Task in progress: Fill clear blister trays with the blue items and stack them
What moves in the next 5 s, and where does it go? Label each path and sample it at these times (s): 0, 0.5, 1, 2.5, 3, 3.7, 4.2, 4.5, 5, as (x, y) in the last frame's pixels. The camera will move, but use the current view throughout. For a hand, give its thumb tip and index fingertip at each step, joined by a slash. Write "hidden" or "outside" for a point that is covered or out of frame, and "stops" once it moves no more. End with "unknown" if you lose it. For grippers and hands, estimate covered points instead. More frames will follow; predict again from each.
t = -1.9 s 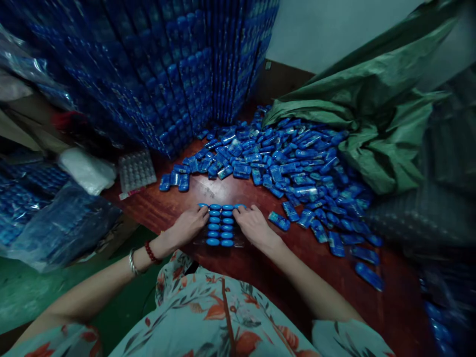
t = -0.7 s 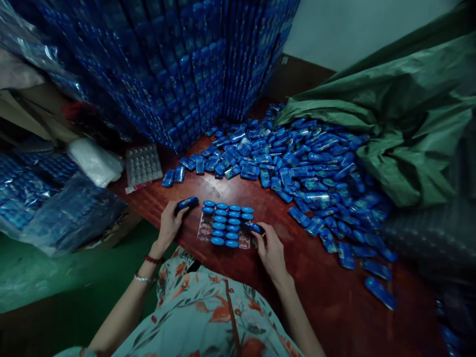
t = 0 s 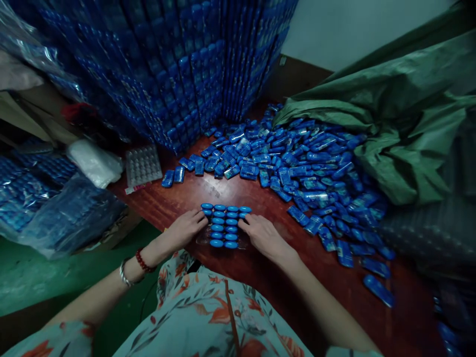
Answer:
small blue item: hidden hidden (220, 165) (202, 212) stops
small blue item: hidden hidden (243, 178) (240, 216) stops
small blue item: (168, 178) (168, 178) (168, 178) (168, 178) (169, 175) (186, 199) (189, 207) (190, 232) (203, 225)
small blue item: hidden hidden hidden (245, 181) (244, 179) (259, 237) (245, 231) stops
left hand: (201, 223)/(205, 227) (206, 219)/(213, 216) (223, 172)/(229, 168) (203, 224)/(206, 228) (172, 178)/(165, 174) (183, 203)/(183, 196) (187, 211)/(186, 206) (181, 237)/(183, 226) (191, 230)/(204, 224)
right hand: (250, 227)/(240, 227) (247, 219)/(243, 210) (250, 181)/(248, 175) (248, 226)/(241, 222) (246, 181)/(248, 174) (258, 238)/(262, 231) (247, 235)/(243, 225) (248, 232)/(244, 228) (253, 234)/(245, 226)

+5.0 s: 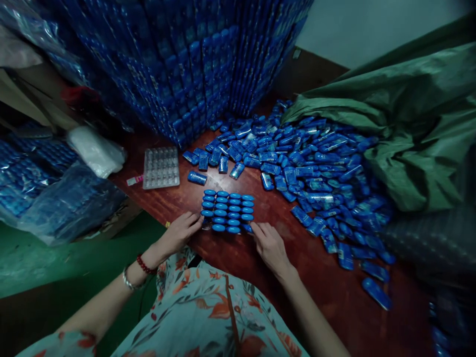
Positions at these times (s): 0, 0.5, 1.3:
small blue item: (267, 180) (267, 180) (258, 185)
left hand: (194, 226)/(208, 220) (202, 221)/(215, 215) (199, 190)/(192, 183)
right hand: (256, 232)/(248, 223) (248, 227)/(239, 219) (250, 188)/(257, 181)

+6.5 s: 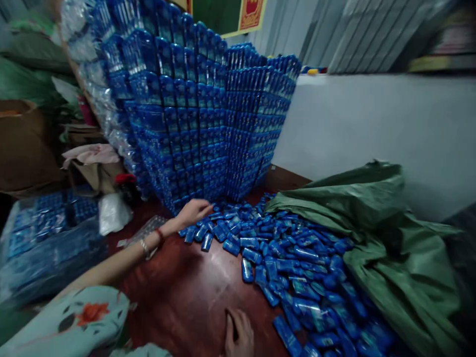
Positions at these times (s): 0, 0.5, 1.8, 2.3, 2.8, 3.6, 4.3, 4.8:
stack of clear blister trays: (145, 231) (150, 265) (180, 298) (178, 289) (172, 278) (186, 275) (185, 281) (173, 270)
clear blister tray: hidden hidden hidden hidden (221, 277) (226, 293) stops
left hand: (212, 206)/(211, 210) (166, 281)/(175, 263) unknown
right hand: (230, 319)/(226, 310) (210, 315)/(207, 304) (180, 320)/(180, 314) (187, 314)/(179, 317) (198, 300)/(200, 291) (179, 310)/(175, 318) (176, 323)/(176, 323) (208, 278)/(206, 280)

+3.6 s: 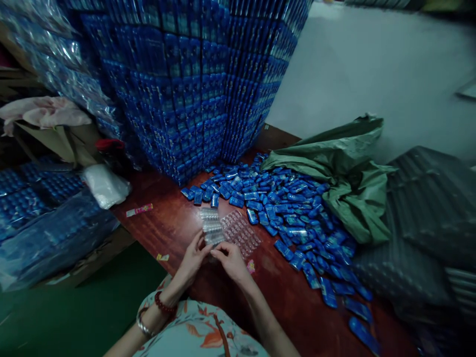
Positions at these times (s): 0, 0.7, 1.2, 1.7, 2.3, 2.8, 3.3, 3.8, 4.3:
stack of clear blister trays: (212, 227) (211, 232) (194, 226) (173, 210) (151, 193) stops
clear blister tray: hidden hidden (230, 205) (212, 207) (228, 221) (237, 225) (244, 245) (243, 250) (237, 254)
left hand: (213, 242)/(208, 227) (214, 246)/(207, 230) (195, 234)/(185, 222) unknown
right hand: (212, 251)/(211, 257) (215, 259)/(214, 259) (233, 225)/(231, 227) (228, 221)/(226, 225) (216, 244)/(214, 247) (222, 242)/(221, 251) (226, 264)/(223, 275) (226, 272)/(223, 288) (225, 267)/(227, 267)

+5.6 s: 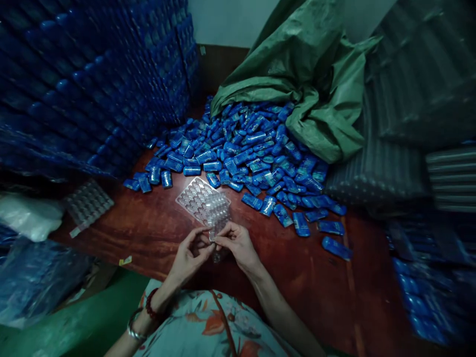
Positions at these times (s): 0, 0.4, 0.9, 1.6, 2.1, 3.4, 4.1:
clear blister tray: hidden hidden hidden hidden hidden (86, 209) (92, 200)
clear blister tray: (218, 226) (206, 229) (159, 238) (184, 206) (180, 209) (169, 187) (191, 237)
left hand: (215, 244)/(211, 230) (199, 232)/(197, 221) unknown
right hand: (215, 238)/(221, 238) (195, 258)/(199, 264) (213, 228)/(188, 225) (188, 214)/(188, 209) (184, 216)/(183, 213) (199, 209)/(198, 203) (206, 261)/(190, 254)

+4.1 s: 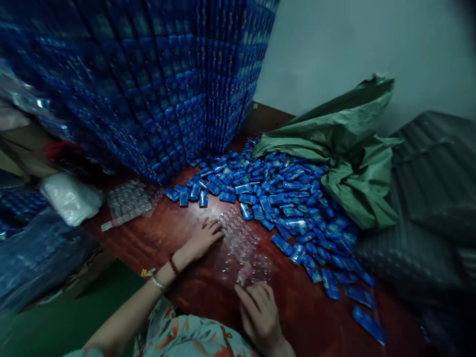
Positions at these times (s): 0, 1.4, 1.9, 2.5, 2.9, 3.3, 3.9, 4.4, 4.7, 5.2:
clear blister tray: (235, 234) (162, 202) stops
clear blister tray: (245, 268) (223, 242) (232, 255) (228, 295) (217, 290) stops
small blue item: hidden hidden hidden (225, 250) (221, 257) (206, 247) (209, 266) (212, 268) (212, 260) (213, 247)
small blue item: hidden hidden hidden (229, 235) (229, 248) (228, 245) (222, 274) (223, 269) (225, 262) (228, 252)
left hand: (216, 240)/(222, 236) (219, 264)/(227, 246) (231, 273)/(239, 250) (216, 279)/(219, 264) (223, 260)/(217, 248) (205, 250)/(205, 246) (198, 273)/(210, 265) (203, 276)/(215, 272) (209, 269)/(217, 265) (214, 229)/(221, 221)
right hand: (247, 299)/(234, 285) (272, 213)/(276, 207) (270, 186)/(277, 180) (232, 220)/(229, 209) (239, 246)/(232, 243) (236, 248)/(226, 241) (229, 283)/(222, 271) (226, 272)/(217, 265) (225, 267)/(217, 258) (241, 237)/(233, 229)

